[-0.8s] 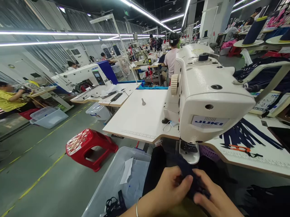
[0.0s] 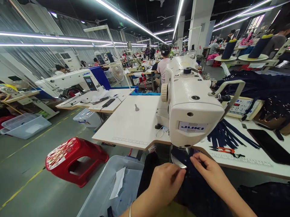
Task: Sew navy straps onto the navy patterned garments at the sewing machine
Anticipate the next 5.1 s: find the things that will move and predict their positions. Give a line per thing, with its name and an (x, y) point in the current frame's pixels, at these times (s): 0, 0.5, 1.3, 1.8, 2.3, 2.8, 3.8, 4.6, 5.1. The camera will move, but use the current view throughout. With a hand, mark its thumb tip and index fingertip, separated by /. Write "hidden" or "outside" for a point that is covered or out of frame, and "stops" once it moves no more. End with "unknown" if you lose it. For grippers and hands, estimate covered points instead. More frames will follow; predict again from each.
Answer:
navy patterned garment: (194, 187) (193, 182) (191, 181) (190, 177) (191, 179) (200, 179) (191, 179) (184, 162) (174, 158)
left hand: (183, 168)/(183, 176) (181, 170)/(184, 158) (180, 168)/(183, 156) (181, 169)/(180, 156) (181, 169)/(181, 156) (174, 167)/(175, 165) (175, 171)/(182, 159) (175, 174)/(181, 163) (168, 179)/(176, 168)
right hand: (191, 157)/(192, 164) (191, 154)/(186, 148) (188, 151)/(183, 149) (187, 151)/(185, 151) (192, 164)/(192, 165) (215, 169)/(210, 166) (188, 148)/(190, 151) unknown

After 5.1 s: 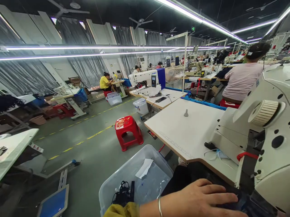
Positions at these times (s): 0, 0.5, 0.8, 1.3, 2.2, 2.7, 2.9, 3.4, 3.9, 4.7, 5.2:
navy patterned garment: (247, 205) outside outside outside outside outside outside outside outside outside outside
navy strap: hidden hidden hidden outside outside (282, 216) (279, 215) hidden hidden hidden hidden
left hand: outside outside outside outside outside outside outside outside outside outside outside/(267, 214)

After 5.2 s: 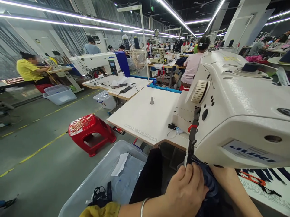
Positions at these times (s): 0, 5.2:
navy patterned garment: (213, 194) (206, 211)
left hand: (209, 187)/(202, 169) (186, 190)/(204, 193)
right hand: (203, 151)/(199, 143) (223, 199)/(218, 192)

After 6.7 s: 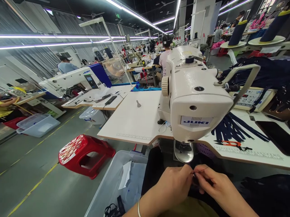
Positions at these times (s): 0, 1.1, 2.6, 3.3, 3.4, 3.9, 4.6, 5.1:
navy patterned garment: (202, 192) (199, 187) (202, 194) (192, 179) (194, 178) (197, 177) (199, 172) (198, 172)
navy strap: (195, 175) (193, 165) (211, 184) (198, 153) (198, 151) (197, 146) (188, 145) hidden
left hand: (190, 177)/(193, 181) (196, 172)/(186, 169) (196, 181)/(195, 179) (180, 164)/(182, 157) (186, 171)/(190, 162) (187, 172)/(191, 158) (189, 164)/(190, 154) (189, 163)/(188, 150)
right hand: (195, 174)/(193, 178) (202, 172)/(195, 171) (201, 178)/(202, 182) (189, 153)/(189, 153) (189, 153)/(190, 150) (190, 147)/(191, 145) (189, 137)/(186, 133) (187, 134)/(185, 134)

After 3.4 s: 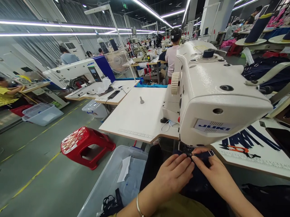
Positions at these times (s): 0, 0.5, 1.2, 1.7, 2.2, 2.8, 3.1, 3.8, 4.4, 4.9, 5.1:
navy patterned garment: (199, 184) (202, 183) (204, 177) (203, 177) (201, 176) (208, 192) (203, 199) (203, 200) (203, 197) (195, 180) (200, 182)
navy strap: (204, 155) (203, 150) (194, 148) hidden hidden (204, 154) (201, 160) (219, 182) (206, 164) (198, 151) (197, 150)
left hand: (191, 176)/(195, 167) (192, 177)/(197, 163) (194, 169)/(195, 158) (194, 168)/(193, 154) (193, 168)/(195, 157) (204, 189)/(206, 186) (203, 178)/(197, 173) (197, 195)/(197, 174) (199, 179)/(198, 178) (192, 177)/(186, 180) (189, 176)/(197, 170)
right hand: (194, 156)/(195, 153) (196, 150)/(196, 148) (194, 140)/(191, 135) (192, 136)/(190, 135) (197, 142)/(195, 142) (203, 163)/(202, 168) (198, 169)/(199, 177) (203, 180)/(205, 186) (199, 172)/(197, 173) (193, 153)/(194, 152) (193, 152)/(195, 149)

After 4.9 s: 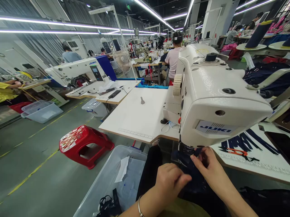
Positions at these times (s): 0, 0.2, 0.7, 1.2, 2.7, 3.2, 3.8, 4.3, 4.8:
navy patterned garment: (195, 181) (199, 182) (200, 177) (202, 176) (178, 150) (187, 163) (201, 183) (195, 175) (199, 185)
left hand: (192, 177)/(186, 181) (189, 176)/(196, 171) (190, 168)/(194, 158) (193, 166)/(193, 152) (189, 165)/(189, 159) unknown
right hand: (193, 154)/(194, 153) (193, 153)/(195, 150) (197, 145)/(194, 144) (196, 140)/(194, 140) unknown

